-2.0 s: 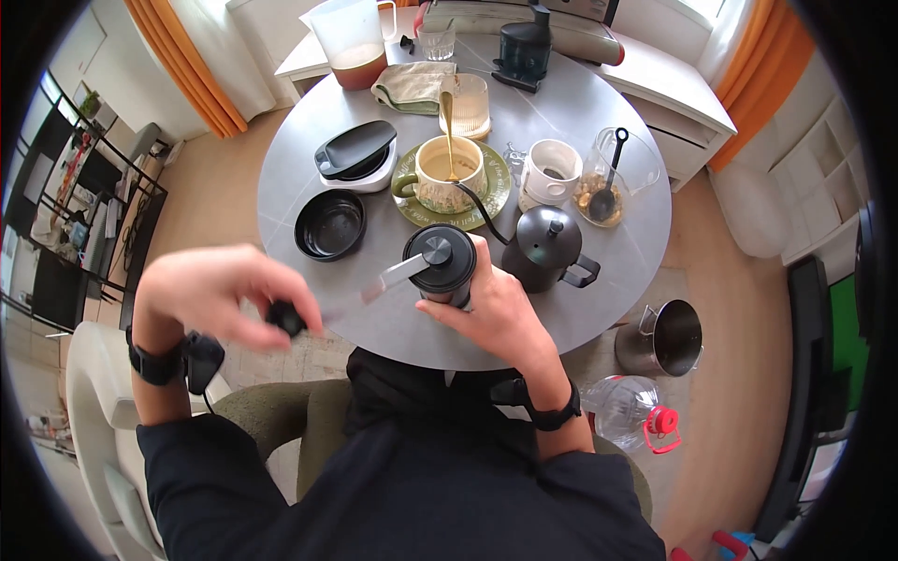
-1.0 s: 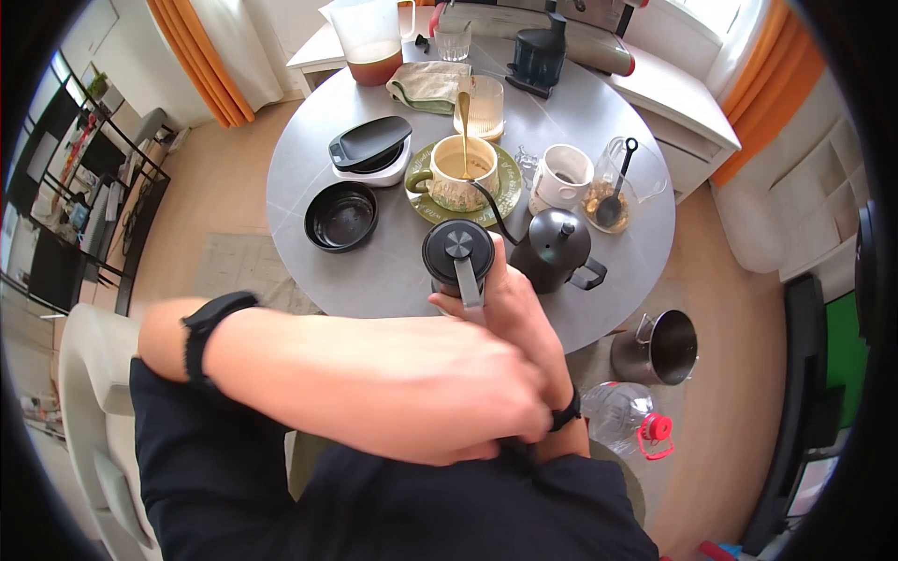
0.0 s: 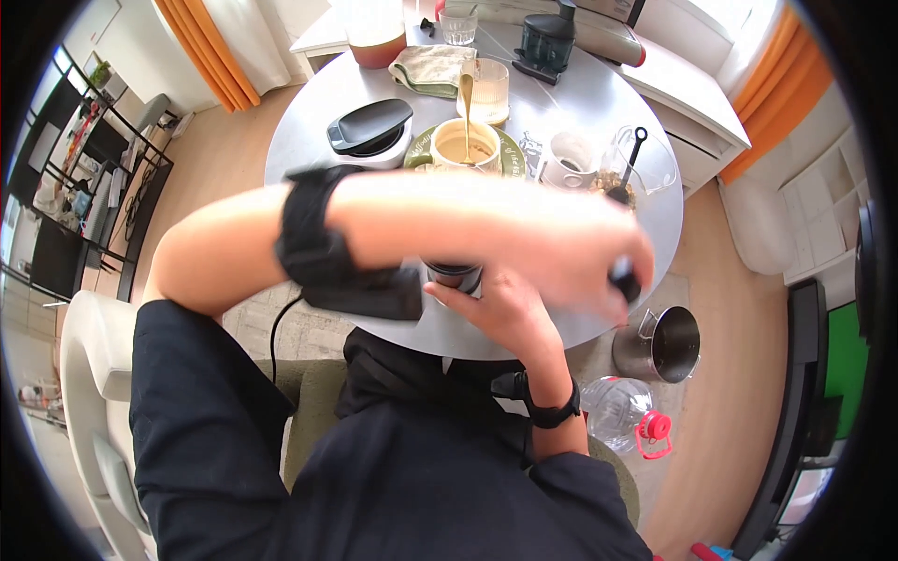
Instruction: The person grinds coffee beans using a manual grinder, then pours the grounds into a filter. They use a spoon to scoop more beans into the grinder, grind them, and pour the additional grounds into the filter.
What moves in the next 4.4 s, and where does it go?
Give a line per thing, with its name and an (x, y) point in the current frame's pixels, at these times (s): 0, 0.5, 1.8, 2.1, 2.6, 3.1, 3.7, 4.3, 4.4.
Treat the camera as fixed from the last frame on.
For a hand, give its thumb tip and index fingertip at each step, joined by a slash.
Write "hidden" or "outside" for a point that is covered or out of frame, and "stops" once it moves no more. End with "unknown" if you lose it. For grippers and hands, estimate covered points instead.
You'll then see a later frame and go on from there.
black manual coffee grinder: (455, 276) (455, 246) stops
left hand: (614, 311)/(624, 283) (286, 305)/(324, 272) (336, 166)/(350, 152) (512, 120)/(509, 105) (506, 443)/(544, 414) (318, 193)/(334, 178) (601, 242)/(619, 216) (279, 348)/(323, 318) (278, 270)/(317, 236)

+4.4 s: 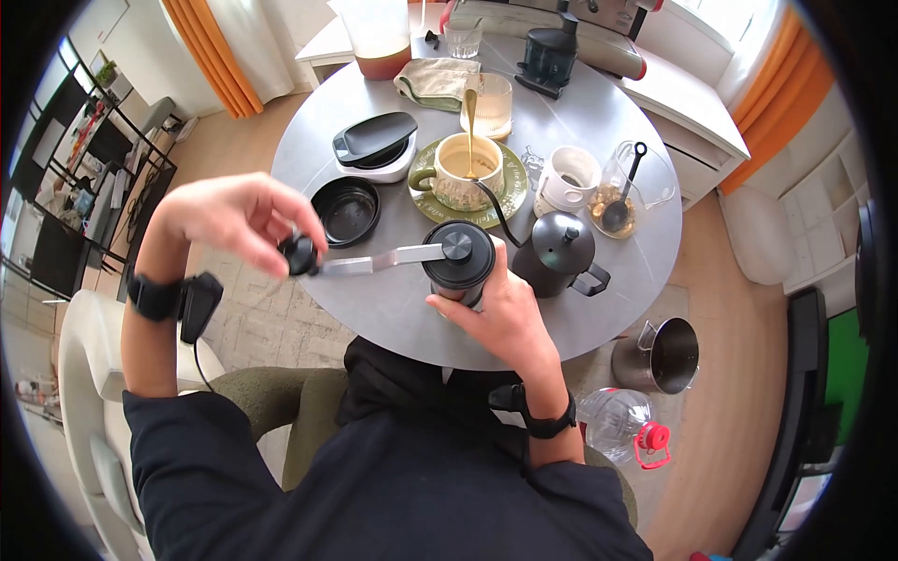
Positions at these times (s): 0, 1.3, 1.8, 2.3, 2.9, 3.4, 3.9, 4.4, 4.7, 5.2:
black manual coffee grinder: (459, 261) (458, 263) (457, 262) (458, 290) (454, 260) (453, 262) (460, 261) (455, 261) (453, 263) (456, 277)
left hand: (286, 280)/(324, 248) (344, 431)/(403, 416) (432, 134)/(449, 115) (606, 304)/(637, 280) (292, 270)/(326, 243) (552, 177)/(575, 146) (463, 463)/(513, 450) (288, 263)/(330, 227) (418, 139)/(437, 122) (612, 289)/(636, 270)

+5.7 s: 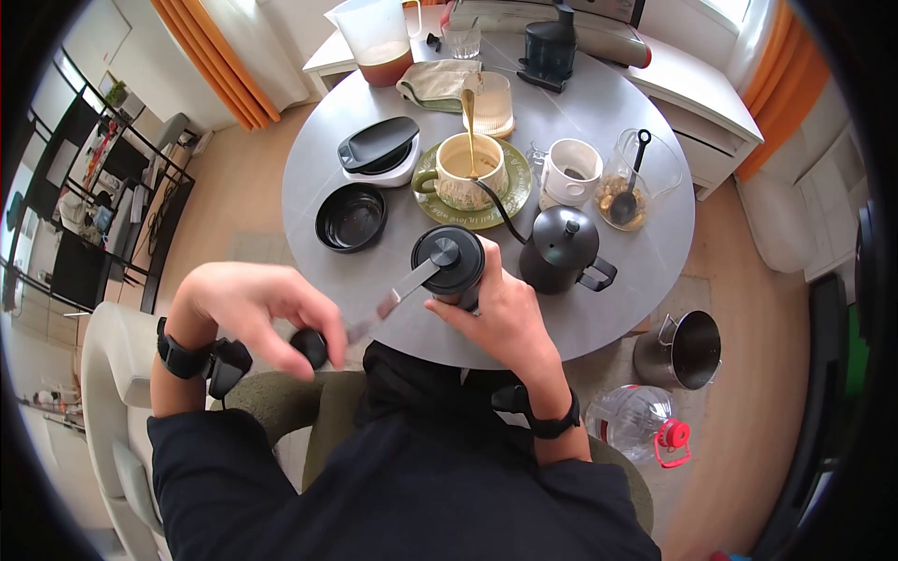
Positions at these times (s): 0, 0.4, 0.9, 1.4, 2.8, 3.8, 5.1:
black manual coffee grinder: (449, 265) (451, 266) (449, 287) (450, 266) (450, 265) (448, 253) (447, 261)
left hand: (307, 376)/(339, 365) (398, 132)/(409, 135) (592, 316)/(624, 292) (293, 334)/(322, 304) (291, 355)/(322, 338) (539, 430)/(578, 401) (485, 467)/(523, 449)
right hand: (430, 305)/(466, 238) (431, 303)/(471, 244) (430, 307)/(459, 257) (429, 304)/(465, 240) (429, 305)/(465, 241) (433, 311)/(461, 249) (434, 305)/(470, 246)

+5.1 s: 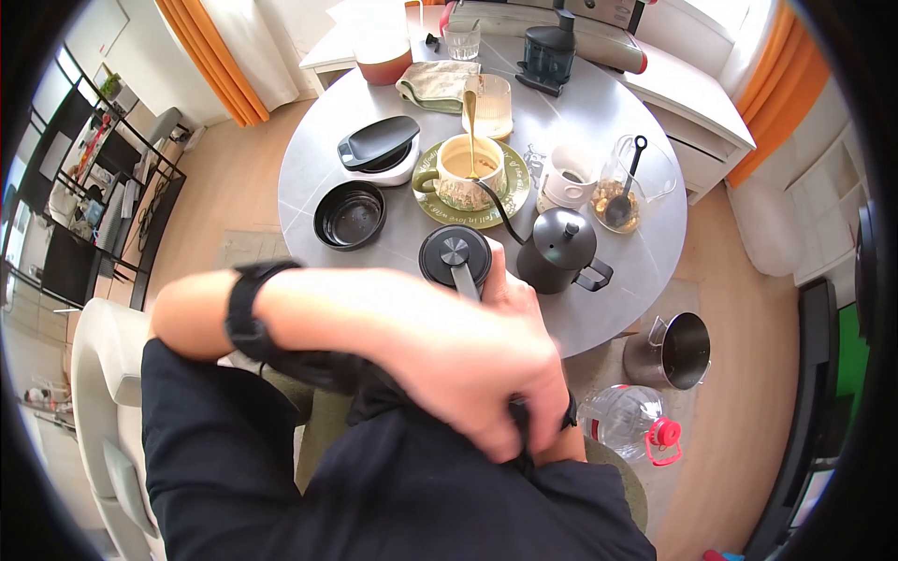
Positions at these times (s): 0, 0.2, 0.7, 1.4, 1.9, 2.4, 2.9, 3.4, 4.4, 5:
black manual coffee grinder: (455, 259) (456, 264) (456, 266) (457, 264) (454, 264) (457, 260) (454, 265) (458, 267) (458, 267) (478, 269)
left hand: (498, 460)/(532, 442) (329, 409)/(360, 410) (477, 135)/(492, 126) (374, 449)/(426, 462) (455, 139)/(464, 126) (552, 409)/(584, 375) (314, 248)/(337, 220) (583, 210)/(590, 178) (363, 167)/(377, 151) (488, 316)/(487, 253)
right hand: (437, 304)/(473, 246) (434, 303)/(470, 240) (434, 303)/(471, 241) (434, 303)/(471, 238) (436, 302)/(470, 240) (438, 305)/(469, 247) (436, 299)/(475, 244) (435, 303)/(473, 246) (435, 303)/(475, 248) (450, 325)/(465, 277)

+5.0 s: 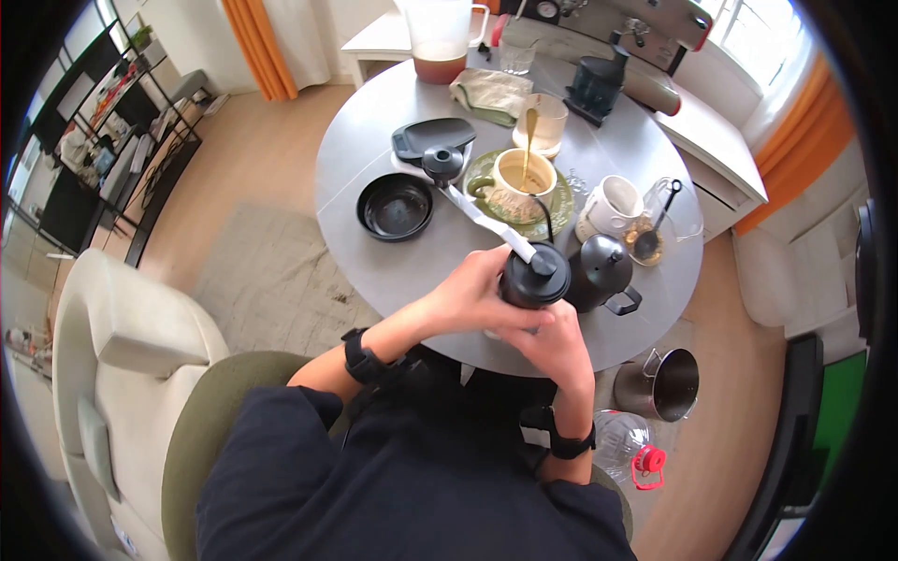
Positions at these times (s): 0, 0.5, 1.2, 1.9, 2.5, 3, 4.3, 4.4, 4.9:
black manual coffee grinder: (532, 279) (473, 277) (485, 243) (267, 203) (252, 192) (247, 174) (528, 196) (528, 198) (521, 201)
clear grinder catch cup: hidden hidden (461, 328) (464, 133) (449, 120) (455, 118) (520, 271) (518, 276) (497, 303)
left hand: (540, 325)/(542, 265) (498, 322)/(498, 254) (526, 263)/(521, 220) (374, 212)/(362, 198) (343, 217)/(331, 195) (342, 189)/(332, 176) (524, 158)/(506, 132) (526, 163)/(513, 128) (514, 200)/(528, 135)
right hand: (494, 330)/(514, 285) (424, 362)/(433, 300) (457, 345)/(468, 266) (444, 159)/(490, 112) (452, 143)/(456, 93) (447, 137)/(474, 95) (484, 277)/(543, 236) (488, 285)/(542, 232) (549, 266)/(463, 252)

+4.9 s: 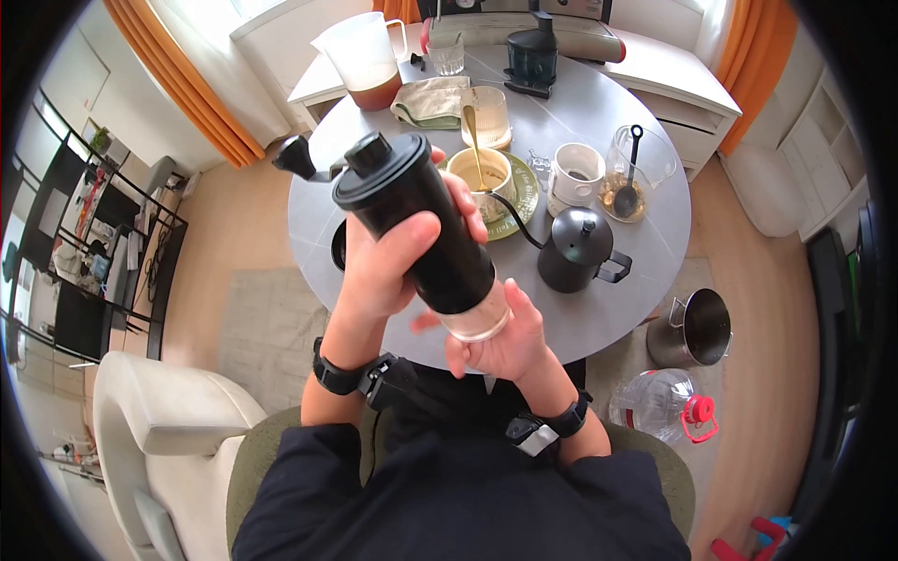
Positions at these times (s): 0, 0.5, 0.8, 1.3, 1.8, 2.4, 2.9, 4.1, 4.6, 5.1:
black manual coffee grinder: (418, 224) (347, 58) (371, 73) (399, 93) stops
clear grinder catch cup: (473, 313) (379, 129) (381, 119) (401, 137) hidden hidden hidden hidden hidden hidden
black oval dosing tray: (383, 168) (383, 168) (383, 168) (383, 168) (383, 168) (380, 165) (522, 125) (385, 158) (384, 165) (398, 155)
black gooseneck kettle: (577, 248) (577, 248) (577, 248) (577, 248) (577, 248) (577, 248) (577, 248) (577, 248) (576, 250) (608, 252)
left hand: (422, 222)/(435, 145) (349, 38)/(345, 47) (381, 68)/(360, 69) (399, 96)/(383, 94) (391, 110)/(365, 109) (378, 189)/(351, 162) (495, 150)/(506, 81) (380, 185)/(353, 151) (380, 192)/(354, 158) (370, 242)/(364, 202)
right hand: (516, 261)/(425, 273) (573, 333)/(519, 296) (634, 353)/(603, 330) (625, 326)/(612, 317) (625, 330)/(613, 321) (633, 334)/(623, 323) (637, 309)/(642, 289) (618, 287)/(626, 256) (613, 279)/(610, 283) (647, 293)/(633, 307)

